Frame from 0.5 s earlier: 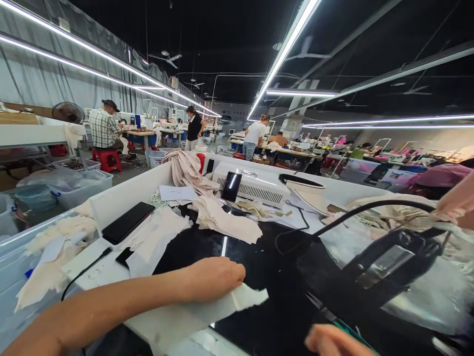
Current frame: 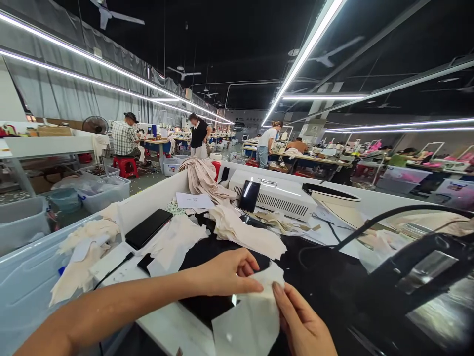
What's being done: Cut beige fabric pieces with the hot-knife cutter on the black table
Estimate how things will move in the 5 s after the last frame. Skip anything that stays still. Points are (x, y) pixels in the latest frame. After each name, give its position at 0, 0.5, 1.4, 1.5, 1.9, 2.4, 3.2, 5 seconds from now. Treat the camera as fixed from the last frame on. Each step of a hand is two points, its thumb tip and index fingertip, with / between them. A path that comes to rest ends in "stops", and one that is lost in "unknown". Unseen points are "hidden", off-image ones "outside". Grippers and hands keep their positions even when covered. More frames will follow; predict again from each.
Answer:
beige fabric piece: (250, 318) (244, 288) (250, 232) stops
beige fabric piece: (176, 242) (176, 242) (176, 242) (176, 242) (176, 242) (172, 250) (203, 308) (189, 320)
left hand: (264, 292)/(256, 275) (254, 244)/(241, 259) (235, 214)/(229, 216) (233, 216)/(228, 218) (201, 218)/(195, 218) (183, 228)/(181, 228) (225, 293)/(229, 275) (222, 295)/(216, 301)

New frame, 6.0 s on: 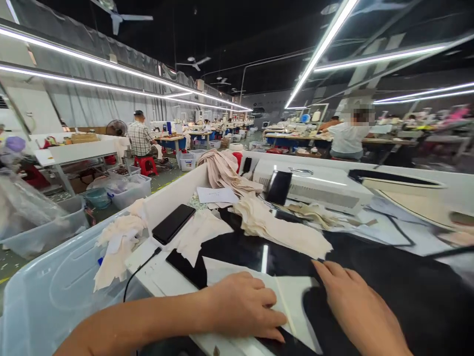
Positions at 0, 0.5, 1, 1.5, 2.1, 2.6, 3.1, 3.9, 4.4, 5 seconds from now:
beige fabric piece: (263, 292) (251, 292) (259, 297) (260, 299) (259, 299) (258, 298) (256, 295) stops
left hand: (284, 348)/(271, 317) (280, 336)/(285, 330) outside/(298, 348) outside outside outside outside/(307, 355) outside outside outside
right hand: (333, 281)/(307, 261) (336, 319)/(290, 291) outside (437, 308)/outside (451, 345)/outside (410, 329)/(456, 301) (407, 326)/(459, 302) (401, 321)/(453, 299) (396, 319)/(455, 299) (401, 316)/(461, 301)

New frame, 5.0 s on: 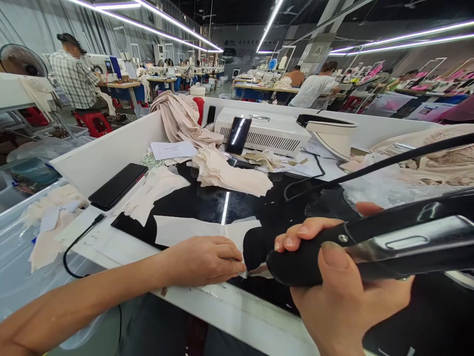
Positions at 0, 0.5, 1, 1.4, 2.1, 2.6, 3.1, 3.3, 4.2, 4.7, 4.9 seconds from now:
black hot-knife cutter: (379, 244) (372, 243) (415, 269) (415, 211) (401, 216) (408, 218) (414, 216) (418, 211) (420, 221) (404, 212) (407, 213)
beige fabric piece: (207, 232) (208, 233) (212, 242) (209, 247) (196, 245) stops
left hand: (241, 272)/(244, 271) (241, 273)/(243, 272) (232, 288)/(238, 285) (246, 252)/(249, 257) (254, 249)/(254, 253) (262, 252)/(257, 256) (261, 253)/(252, 257) (261, 251)/(251, 258) (262, 253)/(252, 256) (260, 256)/(252, 257) (252, 256)/(246, 259)
right hand: (314, 228)/(361, 205) (306, 225)/(351, 202) (330, 244)/(375, 212) (354, 198)/(376, 208) (332, 209)/(363, 213) (336, 211)/(364, 214) (344, 206)/(385, 193) (343, 201)/(385, 192) (343, 211)/(389, 198) (339, 202)/(374, 192) (336, 204)/(374, 193)

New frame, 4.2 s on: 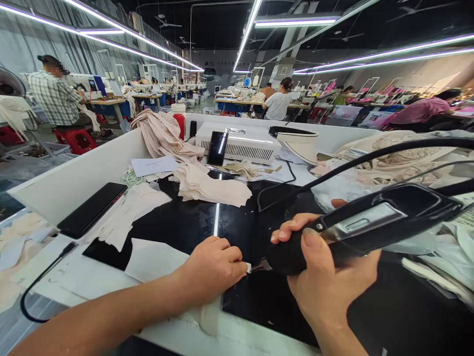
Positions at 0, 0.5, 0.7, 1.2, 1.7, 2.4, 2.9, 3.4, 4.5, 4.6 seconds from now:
black hot-knife cutter: (355, 225) (345, 218) (347, 219) (347, 221) (325, 215) (327, 215) (334, 231) (331, 228) stops
left hand: (244, 265)/(236, 269) (243, 269)/(236, 270) (235, 270)/(229, 273) (224, 269)/(225, 276) (222, 268)/(222, 278) (223, 266)/(221, 279) (227, 268)/(231, 274) (228, 270)/(227, 278) (230, 270)/(230, 273) (230, 270)/(229, 272)
right hand: (298, 220)/(333, 205) (295, 212)/(324, 200) (293, 214)/(323, 201) (291, 213)/(329, 203) (277, 210)/(314, 194) (281, 209)/(320, 195) (282, 224)/(319, 205) (279, 221)/(316, 203) stops

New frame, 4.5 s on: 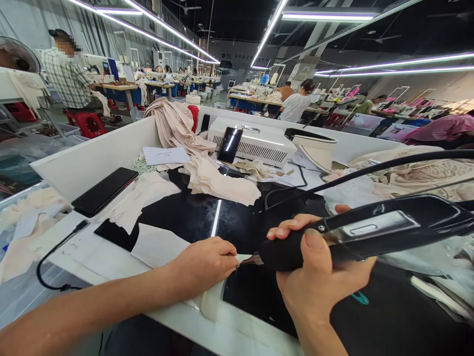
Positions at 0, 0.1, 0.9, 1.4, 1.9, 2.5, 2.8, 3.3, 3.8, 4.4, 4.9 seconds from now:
black hot-knife cutter: (354, 235) (355, 236) (354, 235) (356, 233) (366, 233) (367, 241) (381, 264) (387, 273) (384, 271) (338, 227) (320, 216)
beige fabric piece: (184, 253) (184, 253) (184, 252) (184, 251) (184, 251) (187, 254) (192, 246) (191, 244) (193, 245) (199, 247) (199, 246)
left hand: (233, 264)/(232, 267) (233, 264)/(232, 267) (227, 261)/(229, 266) (225, 261)/(226, 268) (225, 261)/(227, 267) (209, 265)/(220, 273) (203, 261)/(219, 267) (208, 261)/(217, 266) (230, 315)/(232, 267) stops
right hand: (301, 221)/(340, 208) (301, 221)/(340, 209) (300, 219)/(341, 211) (305, 217)/(346, 209) (307, 216)/(352, 210) (305, 223)/(350, 219) (311, 238)/(364, 234) (309, 244)/(362, 243) (303, 249)/(340, 250) (284, 216)/(311, 211) (274, 208)/(298, 208)

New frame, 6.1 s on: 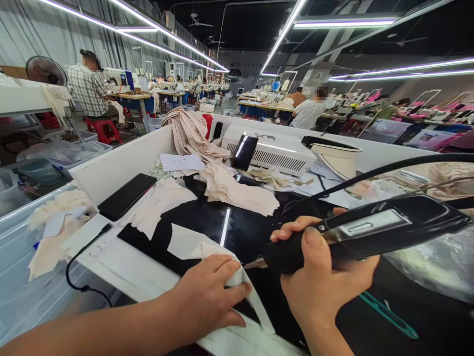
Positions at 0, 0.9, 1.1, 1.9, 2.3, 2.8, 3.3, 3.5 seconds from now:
black hot-knife cutter: (354, 234) (411, 264) (459, 303) (453, 308) (446, 311) (438, 305) (433, 296) (416, 276)
beige fabric piece: (215, 254) (225, 261) (232, 269) (229, 266) (234, 264) stops
left hand: (246, 331)/(247, 285) (215, 270)/(221, 270) (229, 287)/(226, 284) (254, 312)/(254, 318) (250, 300)/(251, 299) (249, 302)/(252, 298) (246, 303)/(256, 300) (247, 304)/(256, 300)
right hand: (298, 220)/(338, 215) (338, 239)/(382, 227) (364, 265)/(412, 249) (365, 275)/(398, 260) (359, 272)/(401, 260) (353, 270)/(402, 257) (349, 261)/(401, 249) (345, 249)/(393, 241)

